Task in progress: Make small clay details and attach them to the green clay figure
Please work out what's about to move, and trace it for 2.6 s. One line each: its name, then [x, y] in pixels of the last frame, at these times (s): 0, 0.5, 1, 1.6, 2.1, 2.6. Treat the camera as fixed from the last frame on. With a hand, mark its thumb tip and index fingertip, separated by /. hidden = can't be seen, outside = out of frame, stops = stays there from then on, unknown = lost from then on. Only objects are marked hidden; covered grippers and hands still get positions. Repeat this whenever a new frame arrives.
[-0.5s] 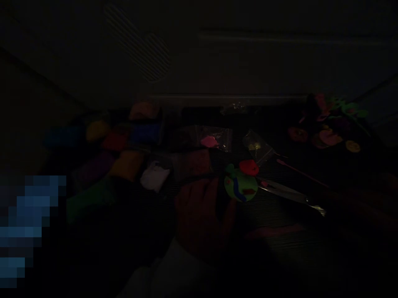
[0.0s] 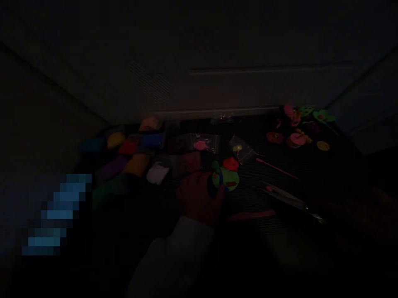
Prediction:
metal scissors: hidden [312, 210] [314, 209] [318, 209] [323, 207] [318, 212]
green clay figure with red-roofed house: [226, 176] [228, 176] [233, 177] [233, 173] [227, 176] [215, 183]
small pink clay piece: hidden [275, 188] [278, 187] [282, 185] [286, 183] [280, 186]
left hand: [222, 185]/[211, 175] [221, 185]/[212, 174] [226, 183]/[212, 160] [233, 179]/[222, 159] [223, 181]/[222, 163] [204, 189]/[205, 161]

